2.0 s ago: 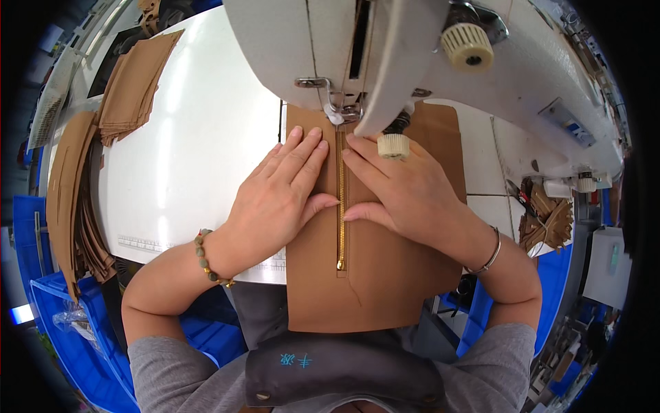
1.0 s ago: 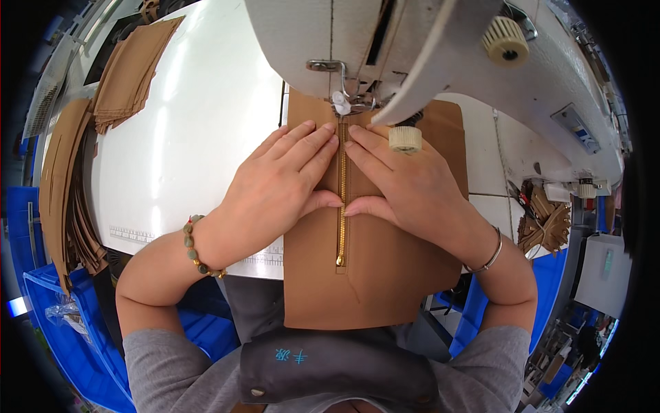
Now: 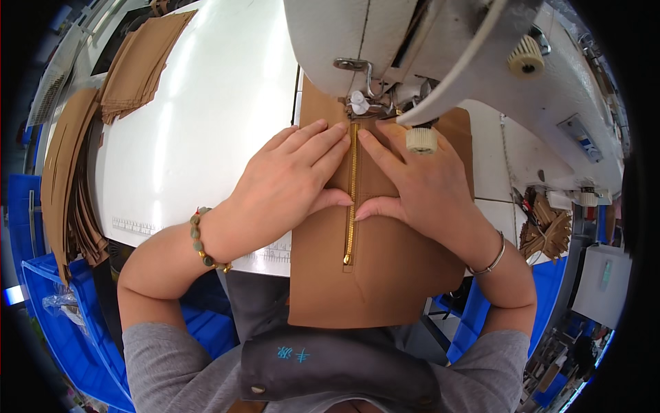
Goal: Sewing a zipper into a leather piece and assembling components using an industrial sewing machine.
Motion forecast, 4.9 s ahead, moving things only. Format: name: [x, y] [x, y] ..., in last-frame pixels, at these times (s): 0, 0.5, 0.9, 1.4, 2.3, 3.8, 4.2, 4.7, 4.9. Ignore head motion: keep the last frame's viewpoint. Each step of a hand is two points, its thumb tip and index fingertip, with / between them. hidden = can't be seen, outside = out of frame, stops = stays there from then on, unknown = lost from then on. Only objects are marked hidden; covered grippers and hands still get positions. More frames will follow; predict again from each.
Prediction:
brown leather panel with gold zipper: [373, 192] [372, 185] [374, 180] [380, 186] [381, 190] [381, 191] [392, 183] [384, 188] [386, 186]
left hand: [342, 202]/[345, 136] [342, 196]/[346, 130] [341, 191]/[347, 126] [340, 177]/[344, 129] [327, 265]/[341, 250] [328, 274]/[342, 254] [345, 271]/[342, 258] [343, 279]/[339, 267] [338, 278]/[339, 263]
right hand: [359, 212]/[375, 145] [360, 207]/[378, 146] [360, 202]/[374, 139] [356, 288]/[347, 257] [400, 293]/[374, 257] [427, 297]/[400, 251] [487, 229]/[460, 214] [438, 251]/[420, 228] [441, 197]/[432, 171]

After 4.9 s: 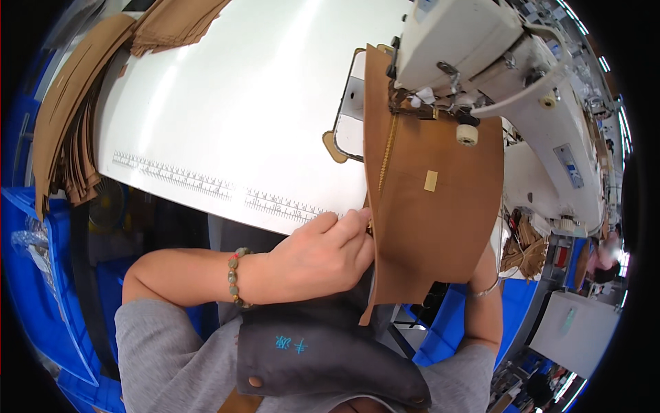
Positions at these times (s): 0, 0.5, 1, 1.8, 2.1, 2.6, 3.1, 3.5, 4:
brown leather panel with gold zipper: [408, 176] [404, 176] [399, 174] [401, 162] [404, 161] [410, 133] [411, 123] [408, 126] [409, 128]
left hand: [349, 253]/[354, 238] [333, 254]/[354, 233] [304, 251]/[325, 237] [346, 231]/[368, 166] [348, 235]/[372, 170] [353, 206]/[377, 142] [365, 172]/[382, 112] [352, 203]/[367, 147] [349, 206]/[372, 156]
right hand: [444, 199]/[439, 176] [490, 175]/[496, 157] [353, 268]/[358, 228] [365, 242]/[383, 183] [369, 247]/[386, 183] [373, 217]/[389, 154] [377, 180]/[395, 131] [379, 199]/[394, 159] [379, 205]/[387, 162]

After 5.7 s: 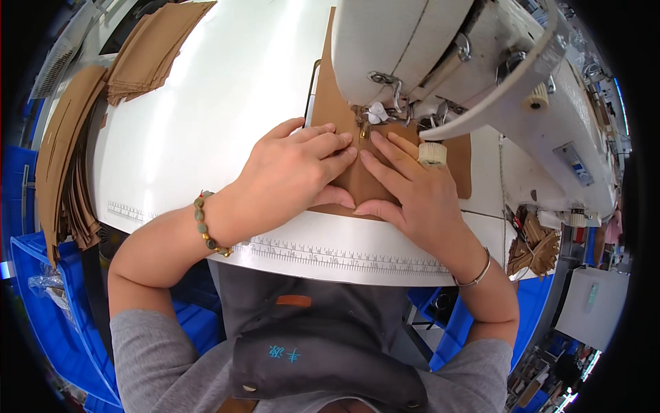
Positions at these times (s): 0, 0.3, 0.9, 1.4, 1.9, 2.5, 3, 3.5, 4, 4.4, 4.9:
brown leather panel with gold zipper: [392, 128] [370, 131] [365, 132] [365, 130] [381, 137] [399, 167] [392, 174] [381, 165] [384, 168] [420, 167] [416, 166]
left hand: [343, 204]/[350, 152] [346, 187]/[352, 138] [348, 181]/[354, 131] [349, 180]/[354, 130] [349, 170]/[351, 132] [344, 200]/[351, 144] [353, 201]/[352, 147] [354, 190]/[351, 136] [355, 189]/[349, 138] stops
right hand: [359, 213]/[366, 159] [362, 199]/[369, 144] [362, 195]/[369, 138] [362, 194]/[370, 137] [400, 157]/[405, 127] [370, 213]/[374, 185] [373, 185]/[380, 156] [373, 177]/[384, 151] [389, 153]/[398, 132] [439, 116]/[429, 106] [414, 149]/[445, 161]

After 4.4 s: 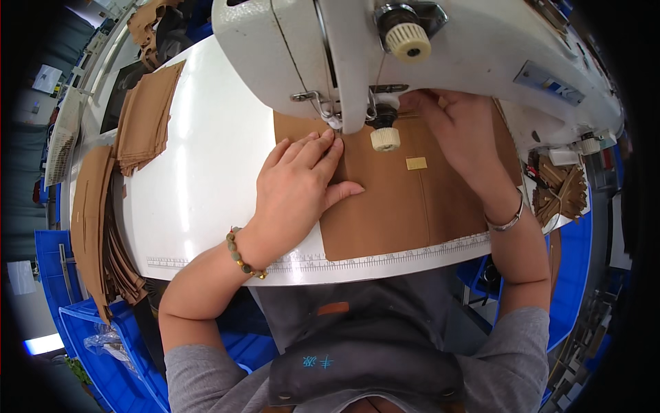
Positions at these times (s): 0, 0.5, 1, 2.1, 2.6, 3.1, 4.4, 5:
brown leather panel with gold zipper: [407, 150] [407, 150] [411, 140] [369, 255] [368, 254] [377, 247] [320, 254] [297, 256]
red and black thread snips: [532, 174] [532, 174] [532, 174] [532, 174] [524, 169] [546, 167] [429, 175] [388, 251]
left hand: [354, 189]/[334, 145] [354, 186]/[336, 142] [355, 190]/[340, 139] [317, 309]/[304, 263] [318, 297]/[299, 260] [324, 288]/[309, 259] [272, 287]/[251, 254] [343, 286]/[326, 235]
right hand: [405, 95]/[393, 89] [397, 134]/[433, 135] unknown

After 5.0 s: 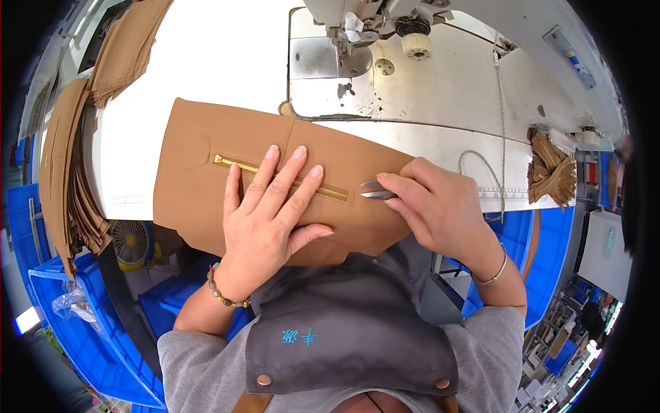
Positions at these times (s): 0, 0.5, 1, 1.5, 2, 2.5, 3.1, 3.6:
red and black thread snips: [386, 191] [380, 184] [382, 197] [374, 198] [383, 189] [377, 179] [372, 181] [370, 181]
right hand: [391, 205]/[385, 182] [400, 186]/[379, 172] [399, 208]/[379, 190] [396, 211]/[376, 188] [398, 203]/[383, 185] [400, 188]/[383, 175] [386, 183]/[375, 177] [390, 182]/[373, 181]

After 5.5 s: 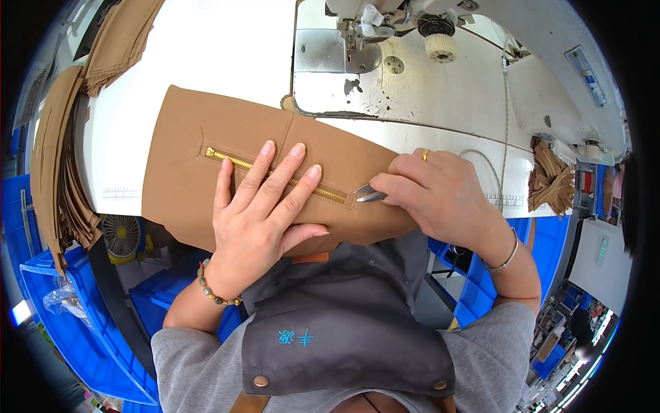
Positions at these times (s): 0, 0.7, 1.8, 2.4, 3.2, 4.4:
red and black thread snips: [377, 191] [379, 197] [376, 193] [373, 193] [376, 187] [420, 143]
right hand: [397, 198]/[381, 185] [401, 210]/[386, 189] [392, 211]/[381, 189] [389, 210]/[381, 194] [398, 194]/[384, 181] [397, 165]/[416, 125]

